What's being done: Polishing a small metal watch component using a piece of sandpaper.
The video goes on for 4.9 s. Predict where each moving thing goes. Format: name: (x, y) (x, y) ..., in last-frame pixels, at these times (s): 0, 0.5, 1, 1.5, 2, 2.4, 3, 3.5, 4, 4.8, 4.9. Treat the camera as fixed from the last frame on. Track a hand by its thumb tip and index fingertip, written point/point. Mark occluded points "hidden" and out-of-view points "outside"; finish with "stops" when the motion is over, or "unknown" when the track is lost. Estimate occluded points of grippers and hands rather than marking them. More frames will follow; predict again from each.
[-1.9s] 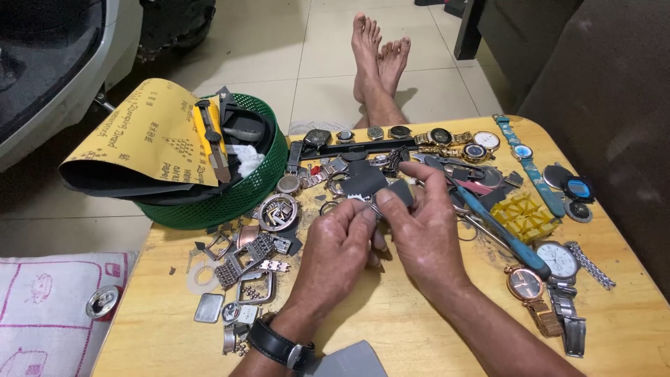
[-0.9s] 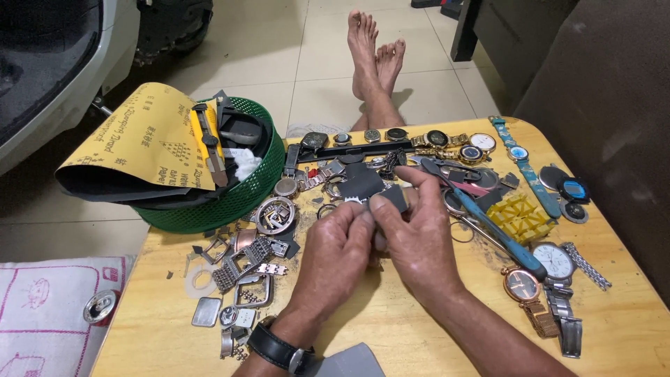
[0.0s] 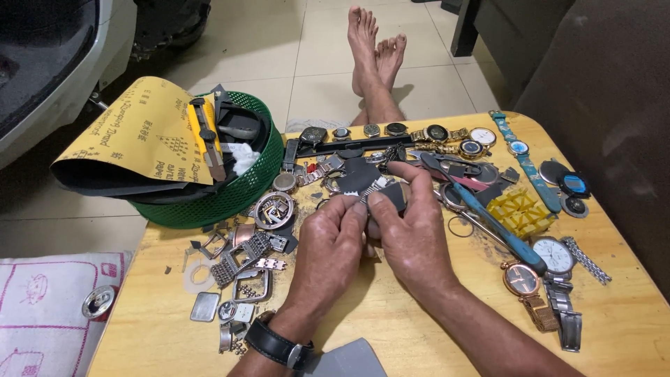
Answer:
small dark gray sandpaper piece: (392, 197) (402, 184) (392, 194) (401, 189) (399, 196) (406, 192) (402, 194) (402, 190) (400, 195) (401, 199) (405, 195)
gold and silver metal-band watch: (368, 203) (380, 212) (372, 211) (377, 210) (377, 211) (377, 208) (374, 209) (373, 206) (372, 206) (373, 210) (376, 210)
left hand: (359, 209)/(377, 212) (371, 218)/(388, 224) (361, 213)/(380, 216) (369, 217)/(386, 223) (377, 220)/(384, 232) (373, 216)/(384, 223) (365, 214)/(381, 221) (359, 212)/(377, 217) (363, 215)/(381, 218) stops
right hand: (376, 198)/(392, 164) (388, 181)/(404, 167) (379, 193)/(393, 171) (388, 188)/(402, 165) (379, 193)/(396, 184) (379, 187)/(382, 178) (379, 191)/(394, 168) (378, 185)/(382, 175) (378, 189)/(391, 166) (375, 193)/(393, 169) (384, 187)/(400, 169)

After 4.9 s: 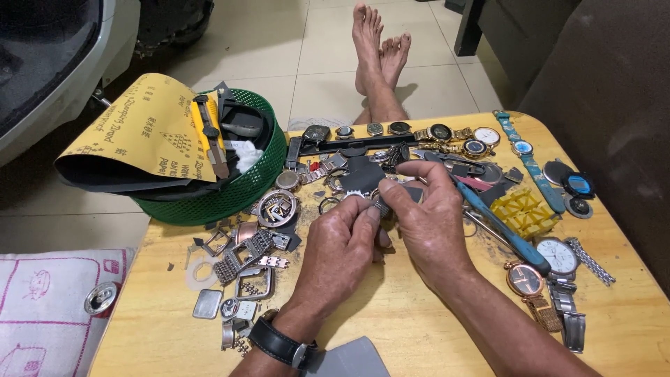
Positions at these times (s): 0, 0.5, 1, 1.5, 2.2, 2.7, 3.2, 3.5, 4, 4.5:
right hand: (388, 186)/(404, 167) (387, 188)/(399, 166) (384, 194)/(401, 166) (384, 196)/(399, 167) (385, 186)/(393, 172) (375, 189)/(394, 170) (386, 178)/(393, 167) (377, 189)/(385, 164) (376, 193)/(386, 170) (380, 190)/(386, 177)

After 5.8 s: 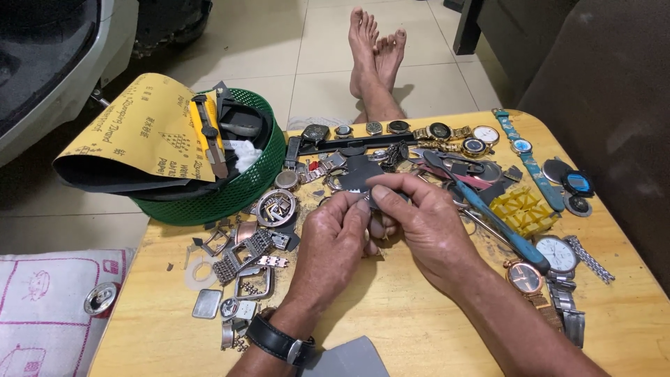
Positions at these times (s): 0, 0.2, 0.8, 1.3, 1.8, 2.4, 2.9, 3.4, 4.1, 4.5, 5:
small dark gray sandpaper piece: (390, 196) (388, 191) (385, 193) (385, 191) (391, 189) (383, 202) (379, 207) (383, 195) (378, 206) stops
gold and silver metal-band watch: (372, 204) (376, 207) (376, 212) (377, 212) (382, 213) (377, 217) (370, 218) (382, 216) (373, 224) stops
left hand: (363, 205)/(379, 209) (365, 209)/(383, 212) (363, 207)/(381, 212) (366, 208)/(382, 211) (380, 214)/(387, 224) (366, 208)/(382, 211) (361, 206)/(377, 211) (373, 215)/(388, 221) (362, 207)/(380, 212) stops
right hand: (376, 190)/(369, 179) (381, 189)/(377, 173) (375, 190)/(390, 167) (378, 191)/(389, 168) (381, 193)/(384, 175) (376, 189)/(383, 176) (375, 190)/(384, 167) (387, 176)/(392, 170) (380, 188)/(391, 165) stops

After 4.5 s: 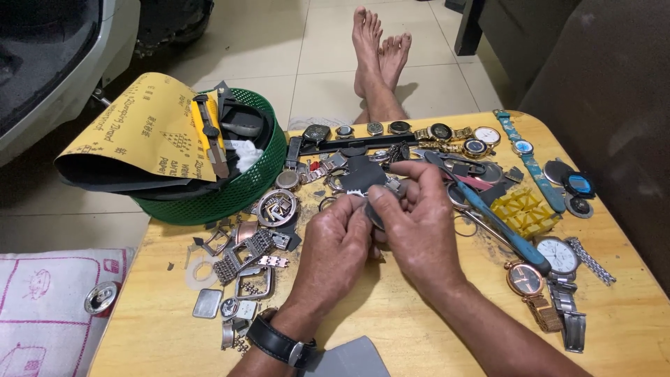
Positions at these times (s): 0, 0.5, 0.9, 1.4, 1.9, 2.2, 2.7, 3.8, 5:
small dark gray sandpaper piece: (379, 207) (377, 210) (379, 209) (377, 205) (384, 202) (395, 186) (388, 200) (394, 190) (389, 197)
gold and silver metal-band watch: (374, 225) (374, 226) (374, 223) (374, 224) (376, 215) (384, 209) (376, 213) (378, 222) (377, 232)
right hand: (377, 187)/(394, 164) (375, 189)/(392, 166) (379, 197)/(393, 169) (377, 194)/(389, 170) (380, 192)/(376, 178) (400, 176)/(404, 161) (388, 185)/(387, 172) (378, 193)/(392, 164) (378, 187)/(388, 173)

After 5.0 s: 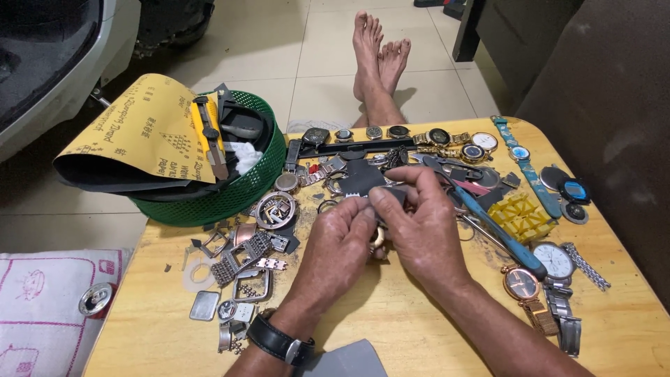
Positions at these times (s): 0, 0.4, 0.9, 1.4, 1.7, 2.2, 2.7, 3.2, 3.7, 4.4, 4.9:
small dark gray sandpaper piece: (389, 200) (396, 193) (398, 195) (391, 195) (392, 195) (391, 201) (394, 198) (395, 195) (395, 197) (377, 215) (390, 201)
gold and silver metal-band watch: (377, 235) (381, 240) (380, 232) (377, 230) (378, 230) (376, 229) (378, 228) (379, 228) (376, 228) (364, 227) (373, 224)
left hand: (366, 213)/(387, 216) (373, 224)/(391, 226) (381, 233)/(394, 226) (372, 221)/(386, 218) (372, 223)/(387, 219) (369, 220)/(386, 216) (372, 221)/(387, 218) (372, 224)/(389, 221) (371, 224)/(386, 222) (368, 210)/(380, 213) (371, 219)/(386, 213)
right hand: (379, 191)/(388, 176) (384, 182)/(395, 172) (384, 186)/(396, 173) (373, 189)/(387, 173) (377, 186)/(387, 179) (375, 194)/(383, 187) (387, 184)/(394, 182) (382, 186)/(393, 181) (382, 184)/(391, 183) (368, 203)/(363, 192) (378, 187)/(387, 180)

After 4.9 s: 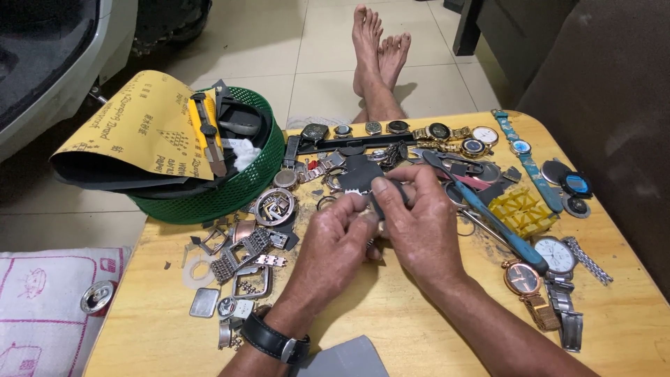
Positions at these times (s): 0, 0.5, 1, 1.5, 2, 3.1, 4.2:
left hand: (371, 215)/(386, 210) (373, 216)/(387, 210) (372, 220)/(388, 215) (367, 220)/(384, 219) (361, 215)/(380, 214) (367, 224)/(387, 225) (368, 223)/(388, 221)
right hand: (378, 183)/(387, 177) (380, 185)/(391, 183) (385, 183)/(390, 177) (384, 190)/(388, 179) (380, 189)/(390, 174) (385, 185)/(394, 171) (387, 189)/(402, 168)

